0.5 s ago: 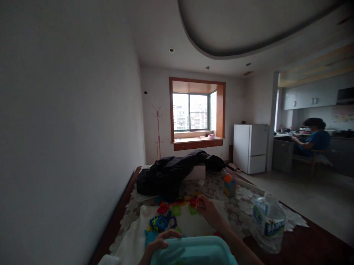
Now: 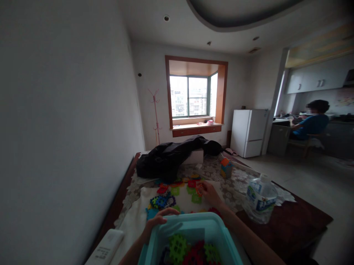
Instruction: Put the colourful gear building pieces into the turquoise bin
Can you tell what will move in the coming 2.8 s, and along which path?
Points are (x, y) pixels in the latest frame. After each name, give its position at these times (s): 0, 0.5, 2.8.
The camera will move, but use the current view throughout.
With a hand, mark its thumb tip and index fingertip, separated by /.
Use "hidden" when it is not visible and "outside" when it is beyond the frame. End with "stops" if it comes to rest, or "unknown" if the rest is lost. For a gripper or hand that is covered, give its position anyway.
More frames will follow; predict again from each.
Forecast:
right hand: (198, 187)/(196, 187) (198, 189)/(196, 188) (212, 215)/(204, 204)

